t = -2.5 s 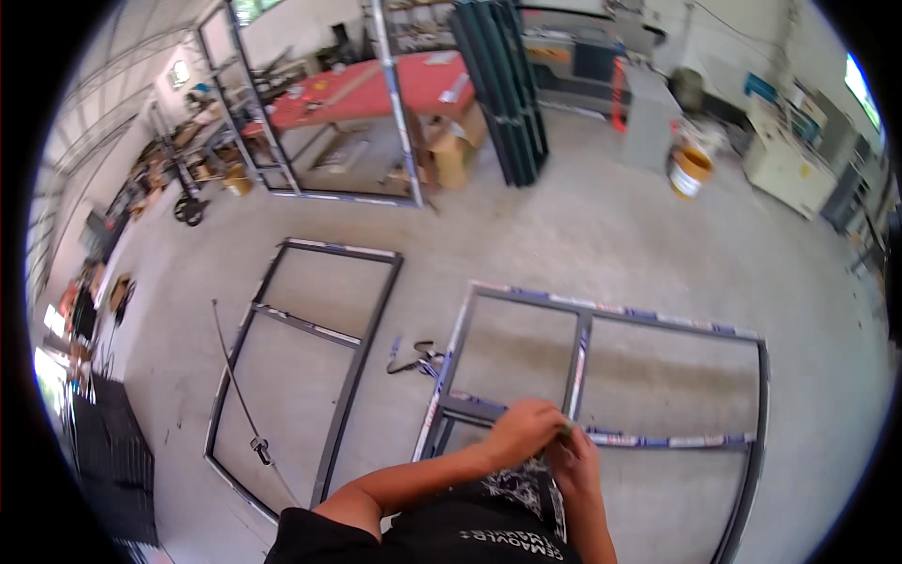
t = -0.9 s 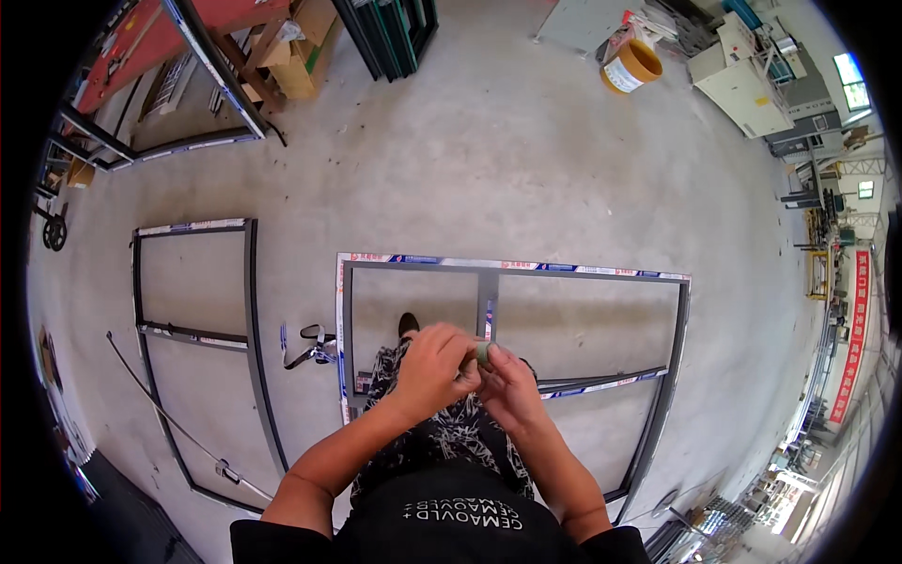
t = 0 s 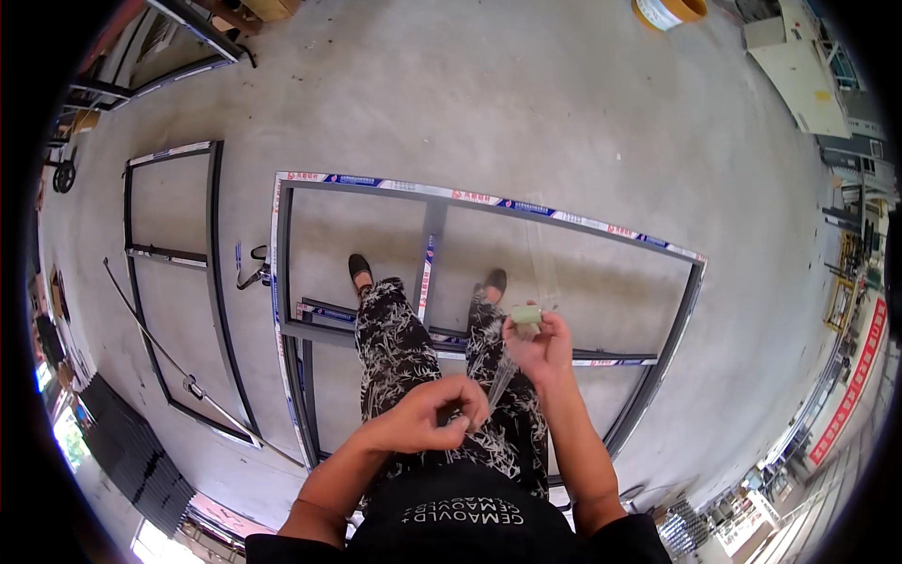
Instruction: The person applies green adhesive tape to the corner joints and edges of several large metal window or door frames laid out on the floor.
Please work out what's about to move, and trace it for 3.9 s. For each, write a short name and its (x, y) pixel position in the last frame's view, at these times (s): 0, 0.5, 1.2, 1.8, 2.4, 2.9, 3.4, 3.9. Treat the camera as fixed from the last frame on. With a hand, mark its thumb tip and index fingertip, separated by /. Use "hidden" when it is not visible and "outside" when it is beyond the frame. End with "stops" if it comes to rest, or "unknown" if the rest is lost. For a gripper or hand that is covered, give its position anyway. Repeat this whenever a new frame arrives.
small greenish tape roll: (526, 314) (477, 343) (483, 290) (420, 270) (405, 273) (438, 299) (452, 290) (416, 274)
left hand: (467, 421)/(463, 411) (353, 304)/(351, 306) (405, 273)/(406, 276) (425, 268)/(423, 266) (415, 271)/(409, 272) (439, 302)/(436, 292) (409, 283)/(406, 277) (418, 277)/(417, 272)
right hand: (543, 313)/(533, 303) (488, 337)/(482, 339) (480, 283)/(484, 286) (428, 264)/(424, 268) (420, 283)/(445, 275) (441, 293)/(434, 305) (444, 277)/(443, 284) (419, 267)/(416, 270)

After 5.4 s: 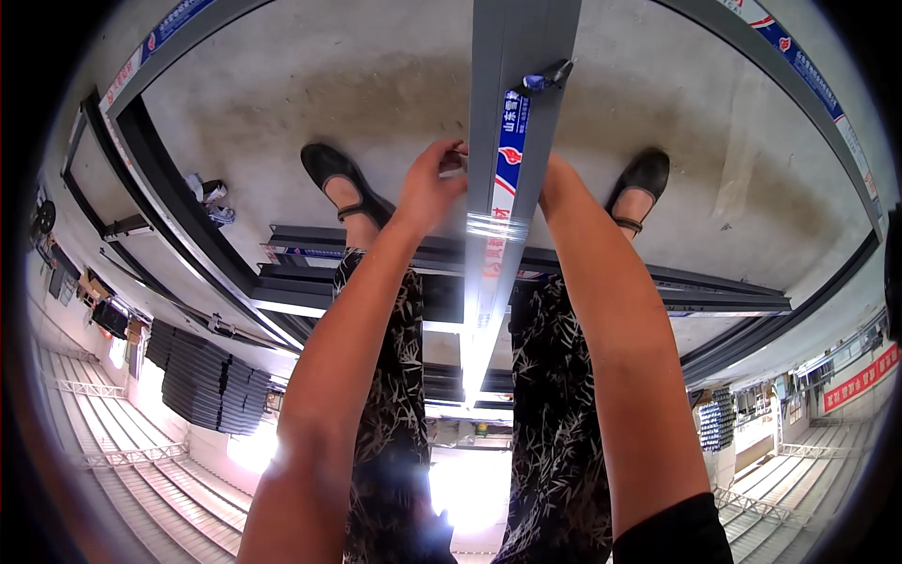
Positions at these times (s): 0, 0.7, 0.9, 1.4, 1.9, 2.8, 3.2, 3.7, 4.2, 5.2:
small greenish tape roll: (457, 162) (481, 247) (503, 254) (599, 251) (639, 248) (514, 213) (498, 194) (655, 265) (494, 519) (145, 454)
left hand: (471, 175)/(463, 145) (478, 272)/(465, 238) (471, 296)/(479, 252) (545, 274)/(546, 236) (612, 235)/(604, 225) (518, 127)/(513, 127) (579, 166)/(599, 161) (458, 362)/(463, 335) (465, 555)/(425, 542) (159, 465)/(136, 450)
right hand: (473, 138)/(467, 147) (488, 265)/(489, 233) (500, 273)/(509, 238) (573, 252)/(583, 237) (631, 230)/(625, 234) (518, 223)/(510, 186) (518, 213)/(502, 200) (636, 270)/(631, 244) (551, 531)/(444, 444) (134, 449)/(149, 437)

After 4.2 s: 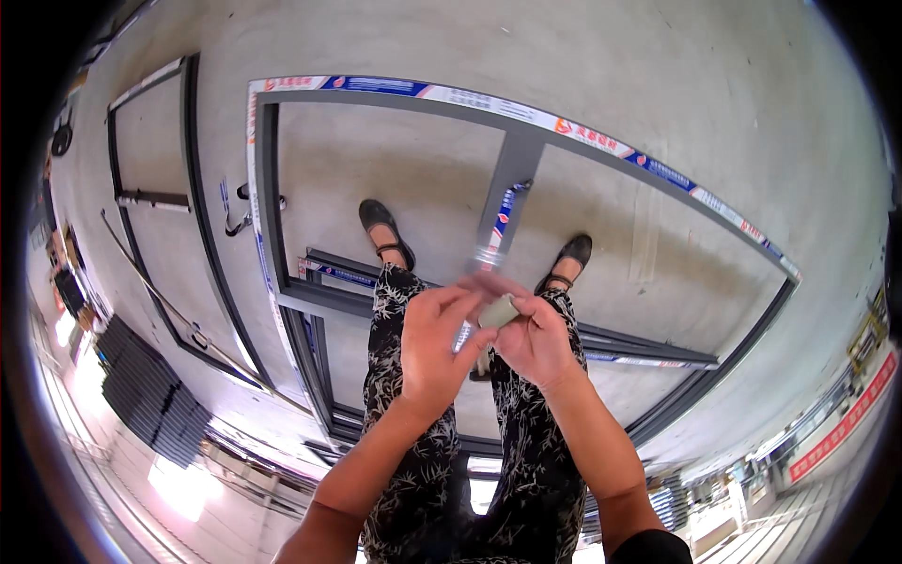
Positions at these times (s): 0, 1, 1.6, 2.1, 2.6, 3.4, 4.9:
small greenish tape roll: (496, 313) (191, 330) (165, 298) (142, 231) (194, 231) (344, 207) (272, 224)
left hand: (484, 331)/(475, 298) (197, 346)/(180, 325) (162, 309)/(160, 301) (137, 252)/(125, 247) (157, 275)/(146, 267) (288, 199)/(287, 200) (274, 235)/(269, 219)
right hand: (521, 301)/(481, 272) (189, 316)/(198, 323) (163, 283)/(178, 299) (147, 221)/(161, 232) (185, 210)/(208, 208) (339, 183)/(338, 192) (270, 211)/(277, 222)

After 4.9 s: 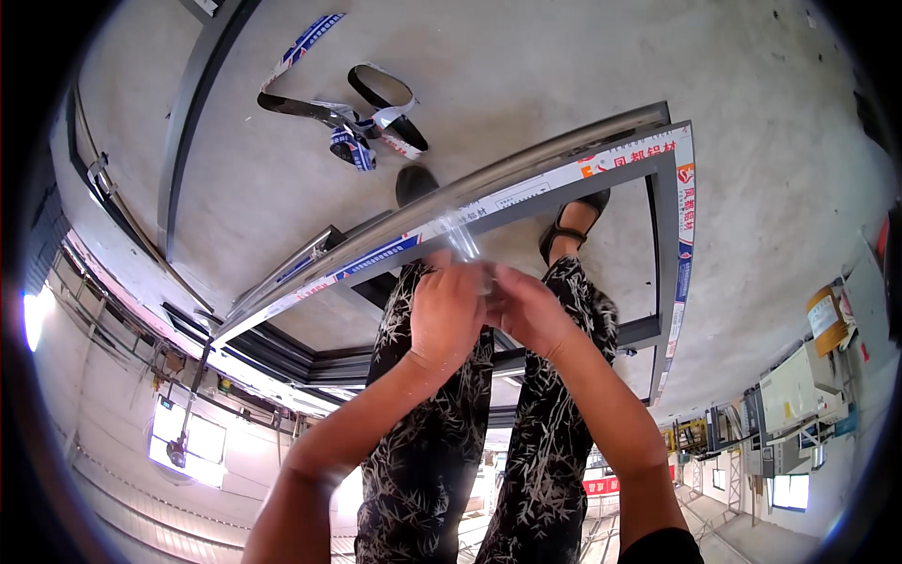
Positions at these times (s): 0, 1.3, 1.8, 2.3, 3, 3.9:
small greenish tape roll: (483, 281) (447, 246) (494, 251) (450, 157) (433, 246) (518, 315)
left hand: (480, 300)/(480, 266) (445, 263)/(441, 236) (471, 274)/(477, 242) (445, 171)/(446, 156) (433, 256)/(433, 231) (469, 261)/(468, 261)
right hand: (500, 269)/(477, 266) (470, 229)/(439, 242) (508, 243)/(495, 252) (495, 151)/(460, 145) (476, 250)/(470, 238) (511, 300)/(510, 301)

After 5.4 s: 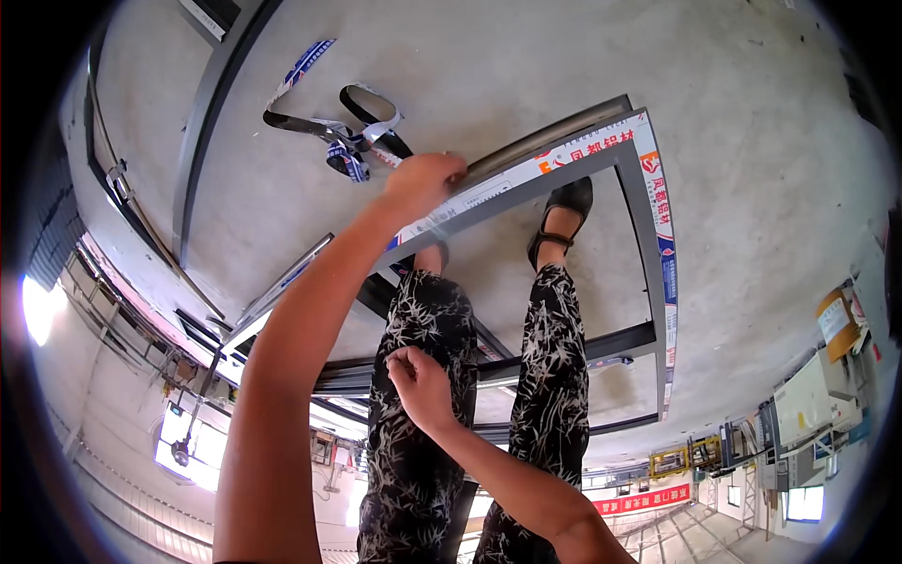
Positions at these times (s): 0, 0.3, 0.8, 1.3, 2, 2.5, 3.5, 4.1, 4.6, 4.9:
small greenish tape roll: (404, 365) (399, 367) (397, 364) (394, 361) (393, 360) (392, 348) hidden hidden hidden hidden
left hand: (451, 182)/(459, 176) (428, 191)/(429, 189) (420, 198)/(416, 189) (416, 188)/(404, 194) (418, 195)/(421, 192) (410, 407)/(383, 362) (376, 455)/(366, 416) (450, 367)/(444, 321) (748, 518)/(788, 483) (768, 474)/(782, 450)
right hand: (393, 363)/(394, 363) (390, 364)/(390, 365) (387, 363)/(387, 364) (382, 358)/(381, 358) (381, 358)/(380, 359) (385, 346)/(385, 344) (515, 444)/(550, 407) (599, 383)/(620, 352) (586, 412)/(580, 406) (537, 405)/(529, 396)

